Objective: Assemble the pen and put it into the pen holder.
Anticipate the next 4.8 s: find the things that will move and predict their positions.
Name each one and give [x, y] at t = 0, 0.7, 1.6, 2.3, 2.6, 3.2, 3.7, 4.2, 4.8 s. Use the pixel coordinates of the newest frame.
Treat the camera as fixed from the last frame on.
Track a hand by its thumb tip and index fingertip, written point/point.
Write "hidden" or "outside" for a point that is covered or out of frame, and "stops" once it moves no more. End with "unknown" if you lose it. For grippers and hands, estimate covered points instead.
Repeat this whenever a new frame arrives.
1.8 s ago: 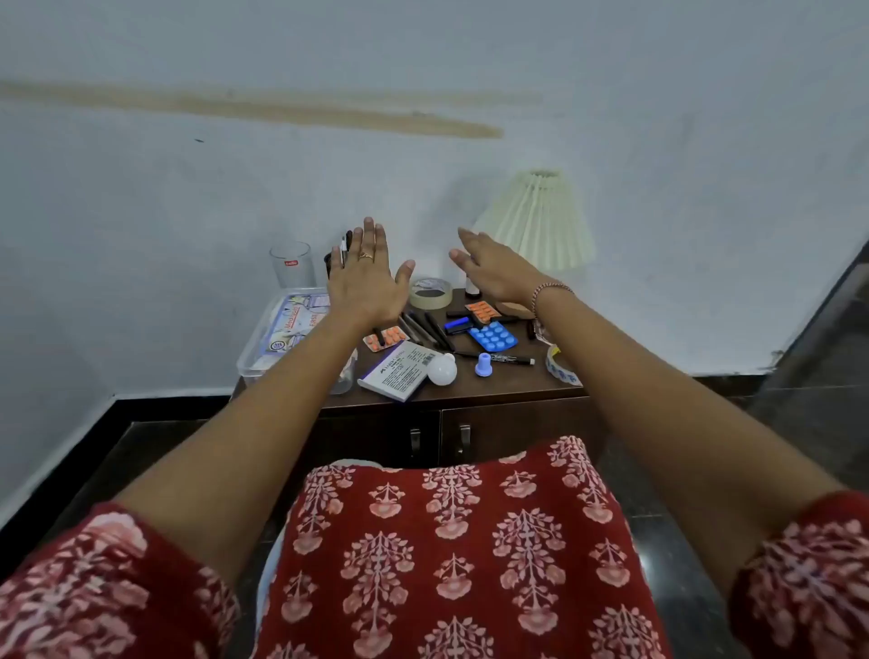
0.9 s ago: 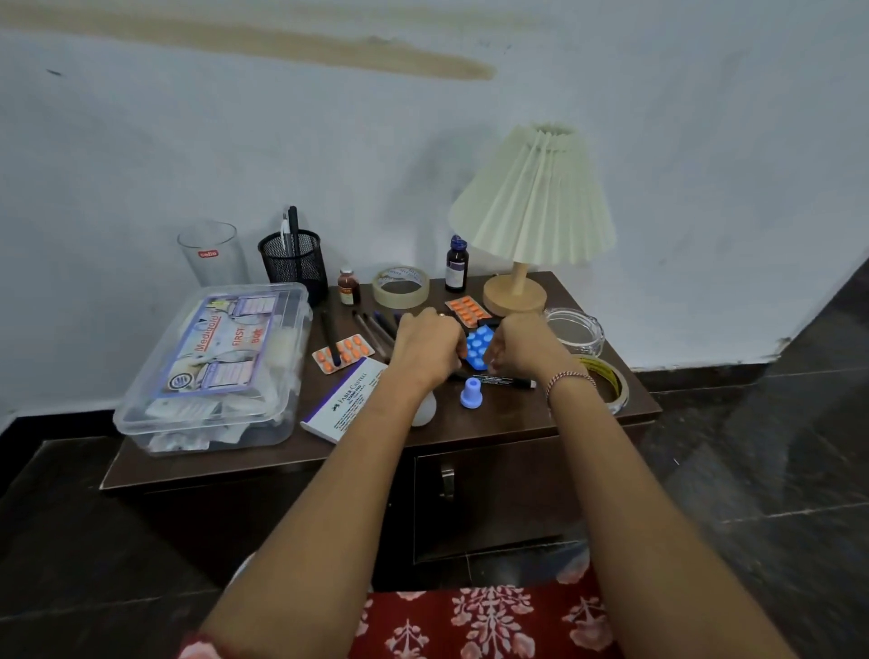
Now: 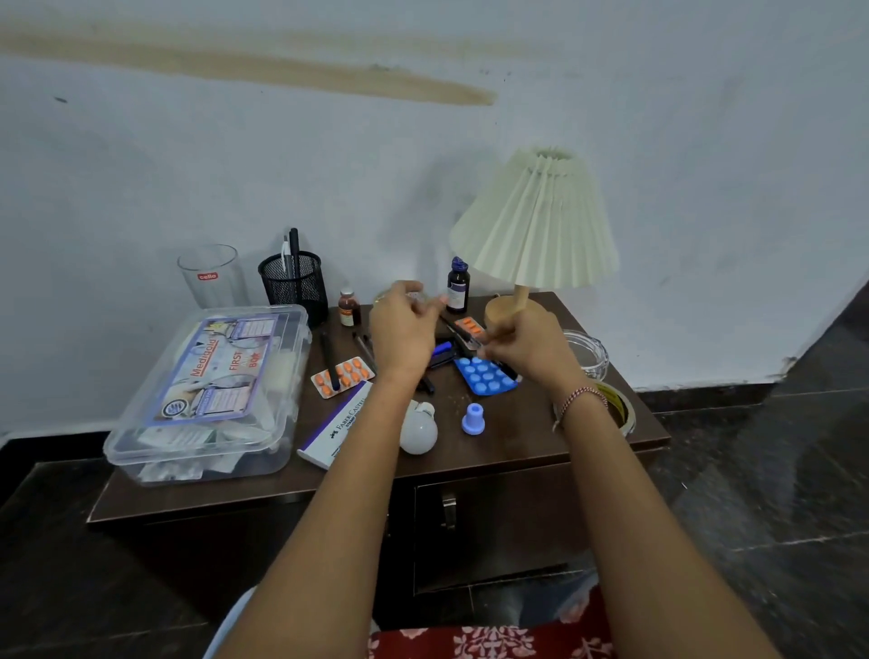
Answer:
black marker pen body: [472, 342] [367, 305] [379, 298] [386, 305] [376, 324] [366, 324] [365, 319] [358, 308] [292, 240]
blue pen cap: [441, 348] [430, 356] [413, 268] [401, 254] [382, 271] [370, 272] [370, 265] [357, 256] [287, 189]
left hand: [447, 292]/[424, 286] [380, 302]/[375, 298] [386, 307]/[384, 299] [394, 311]/[393, 305] [392, 305]/[386, 298] [375, 305]/[370, 293] [376, 299]/[366, 287] [364, 283]/[353, 273] [286, 205]/[282, 202]
right hand: [481, 353]/[481, 336] [441, 338]/[427, 340] [408, 265]/[410, 244] [398, 253]/[409, 230] [382, 275]/[380, 242] [381, 316]/[369, 242] [376, 308]/[369, 235] [353, 303]/[353, 226] [290, 215]/[283, 173]

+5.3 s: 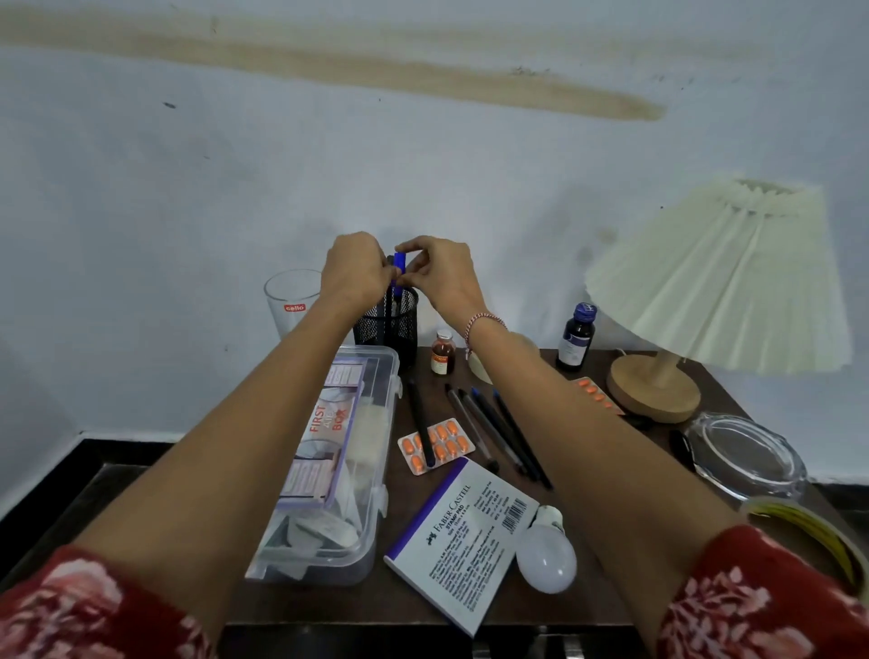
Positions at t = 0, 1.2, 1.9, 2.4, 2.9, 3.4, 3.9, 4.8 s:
blue pen cap: [399, 265] [398, 283] stops
black pen body with blue tip: [420, 423] [420, 423] [426, 432] [439, 397] [466, 377] [498, 369] [491, 357] [477, 360]
black pen cap: [567, 446] [567, 446] [567, 446] [567, 446] [567, 446] [567, 446] [567, 446] [549, 417]
left hand: [395, 266]/[386, 274] [421, 369]/[424, 369] [444, 357]/[460, 381] [436, 353]/[448, 369] [451, 359]/[461, 353] [510, 369]/[502, 349] [505, 360]/[497, 339] [484, 358]/[500, 336]
right hand: [398, 283]/[398, 255] [452, 364]/[446, 348] [441, 404]/[420, 408] [431, 387]/[433, 375] [469, 371]/[473, 349] [516, 380]/[512, 337] [565, 426]/[542, 406] [562, 416]/[545, 399]

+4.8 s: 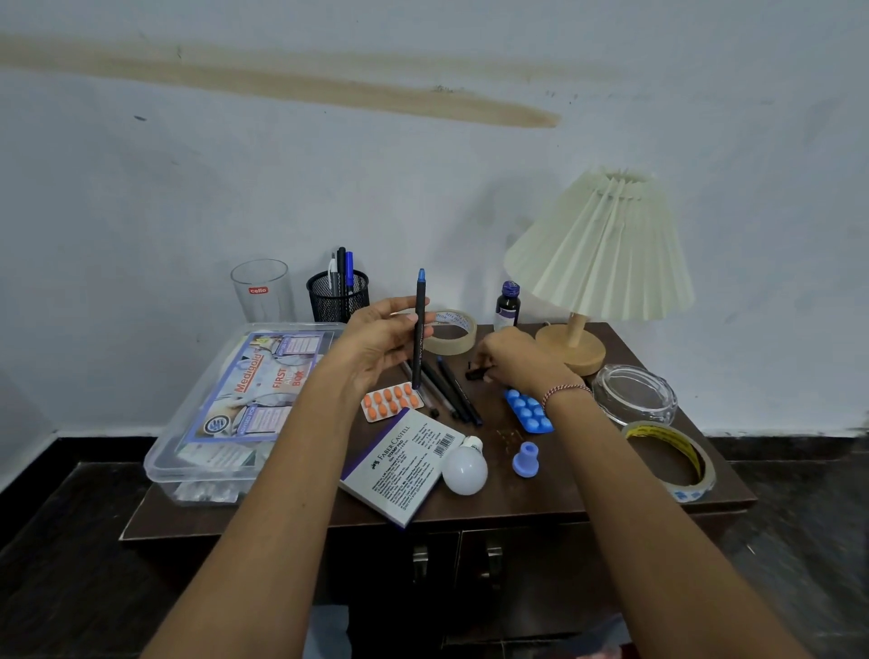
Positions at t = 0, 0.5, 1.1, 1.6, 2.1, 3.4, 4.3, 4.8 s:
black pen body with blue tip: [418, 329] [414, 317] [420, 318] [431, 328] [446, 325] [410, 299] [358, 266] [361, 293]
black pen cap: [478, 372] [474, 285] [466, 285] [460, 269] [453, 264] [432, 263] [362, 228] [360, 258]
left hand: [417, 320]/[429, 303] [409, 323]/[419, 308] [427, 321]/[432, 304] [450, 308]/[443, 279] [457, 305]/[448, 274] [422, 276]/[420, 265] [348, 257]/[357, 248] [349, 274]/[358, 279]
right hand: [490, 372]/[478, 361] [478, 283]/[485, 266] [476, 275]/[481, 258] [457, 329]/[461, 249] [441, 341]/[453, 236] [424, 290]/[438, 245] [371, 251]/[366, 218] [364, 278]/[364, 248]

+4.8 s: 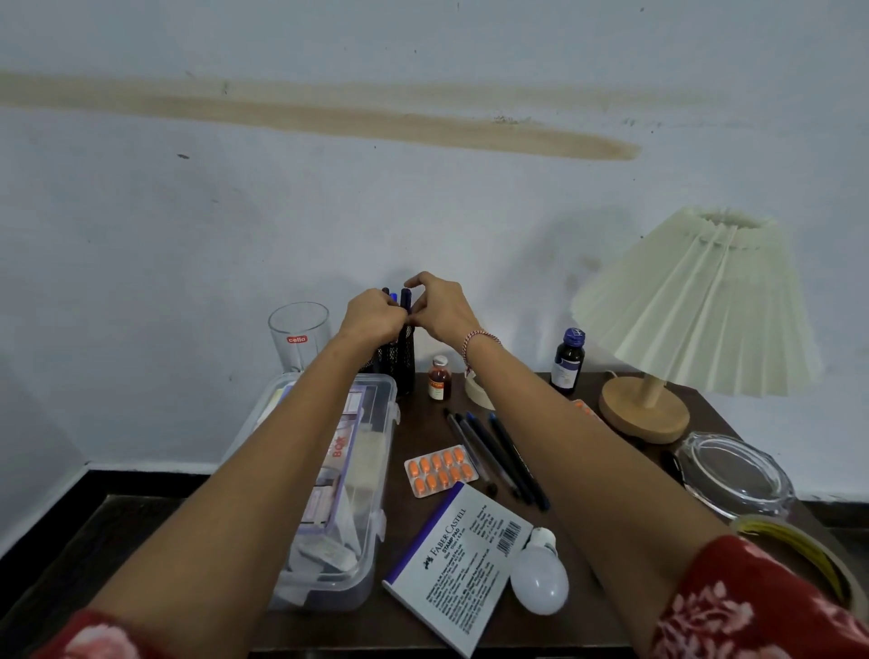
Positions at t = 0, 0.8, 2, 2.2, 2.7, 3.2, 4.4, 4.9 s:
black pen body with blue tip: [519, 462] [519, 462] [531, 416] [526, 412] [514, 394] [514, 398] [495, 399] [508, 399]
black pen cap: [626, 448] [626, 448] [626, 448] [626, 448] [626, 448] [622, 431] [560, 377] [552, 362]
left hand: [393, 320]/[402, 324] [505, 413]/[513, 417] [536, 406]/[522, 388] [539, 410]/[528, 392] [522, 389]/[510, 372] [523, 396]/[516, 373] [498, 404]/[506, 377] [519, 406]/[514, 370]
right hand: [408, 323]/[408, 289] [525, 431]/[517, 430] [529, 407]/[524, 389] [540, 407]/[523, 387] [637, 432]/[621, 415] [631, 427]/[614, 414] [538, 370]/[547, 345] [550, 351]/[554, 334]

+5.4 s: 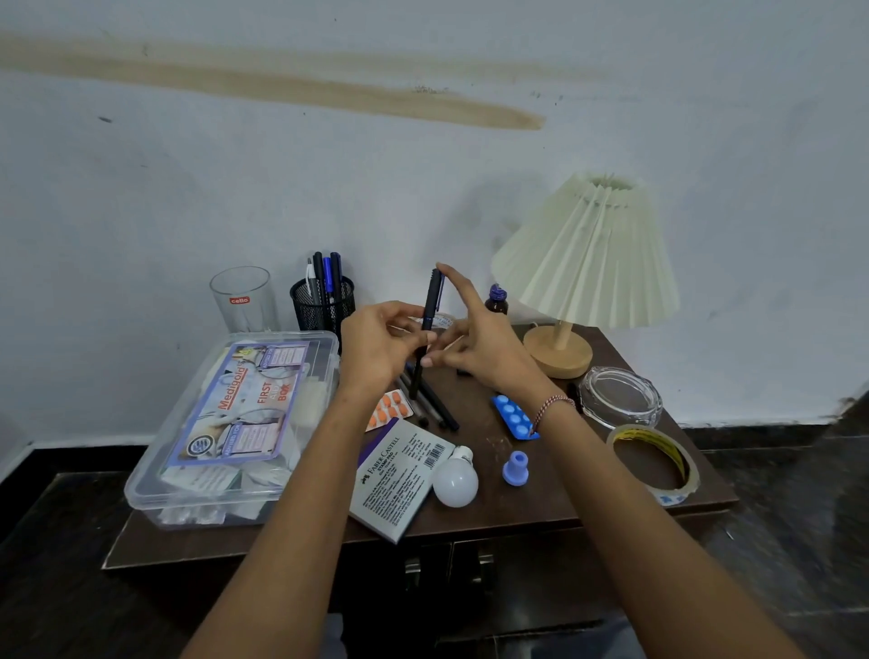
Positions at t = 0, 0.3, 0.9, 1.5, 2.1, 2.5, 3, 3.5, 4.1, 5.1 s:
black pen body with blue tip: [422, 351] [422, 350] [421, 357] [338, 261] [324, 287] [333, 298] hidden hidden hidden hidden
black pen cap: [434, 291] [430, 292] [427, 297] [351, 217] [322, 253] [330, 263] hidden hidden hidden hidden
black pen body with blue tip: [439, 406] [439, 406] [439, 406] [439, 406] [439, 406] [439, 406] [439, 406] [439, 406] [450, 397] [416, 339]
left hand: [434, 333]/[423, 313] [431, 333]/[419, 315] [429, 337]/[422, 321] [335, 235]/[338, 235] [315, 279]/[326, 276] [319, 277]/[324, 283] [394, 334]/[403, 339] [416, 364]/[417, 364] [424, 362]/[439, 362] [421, 329]/[412, 321]
right hand: [422, 363]/[436, 264] [412, 364]/[433, 264] [407, 360]/[429, 275] [345, 236]/[357, 207] [333, 270]/[328, 245] [336, 276]/[334, 256] [431, 307]/[428, 296] [441, 386]/[439, 378] [442, 365]/[441, 364] [481, 359]/[473, 352]

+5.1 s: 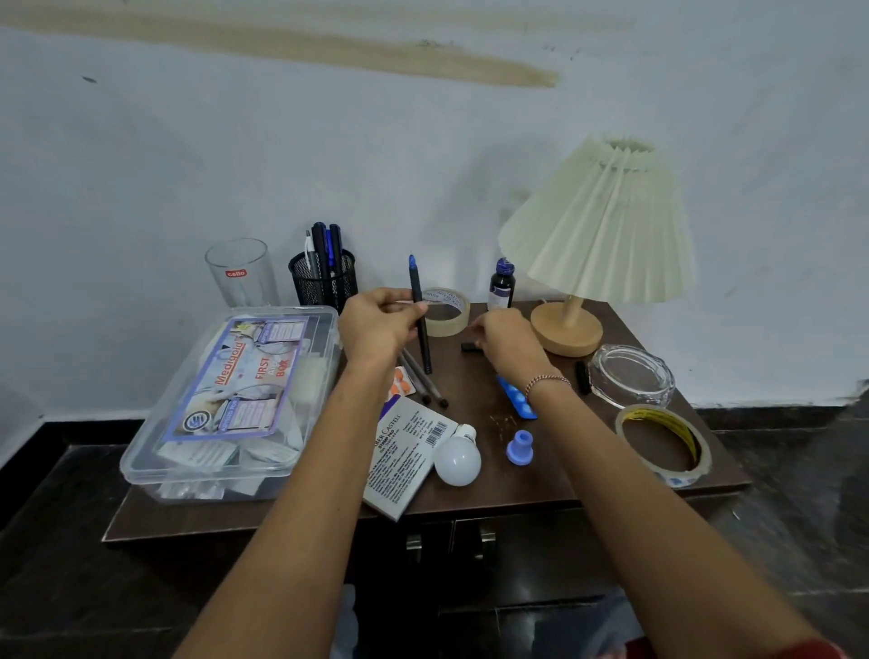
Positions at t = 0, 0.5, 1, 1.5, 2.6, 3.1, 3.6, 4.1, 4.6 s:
black pen body with blue tip: [420, 314] [413, 308] [407, 310] [404, 316] [415, 299] [411, 314] [417, 321] [420, 323] [391, 307]
black pen cap: [472, 348] [460, 334] [449, 321] [444, 264] [444, 249] [425, 254] [425, 256] [426, 259] [393, 241]
left hand: [424, 303]/[414, 295] [417, 298]/[406, 287] [412, 300]/[401, 288] [418, 305]/[407, 293] [427, 298]/[419, 282] [426, 293]/[411, 275] [427, 298]/[416, 279] [429, 301]/[420, 277] [391, 267]/[390, 264]
right hand: [487, 336]/[478, 328] [472, 336]/[458, 323] [451, 316]/[436, 317] [442, 264]/[453, 245] [454, 246]/[457, 224] [427, 293]/[427, 226] [407, 332]/[427, 222] [407, 330]/[426, 233] [388, 278]/[390, 222]

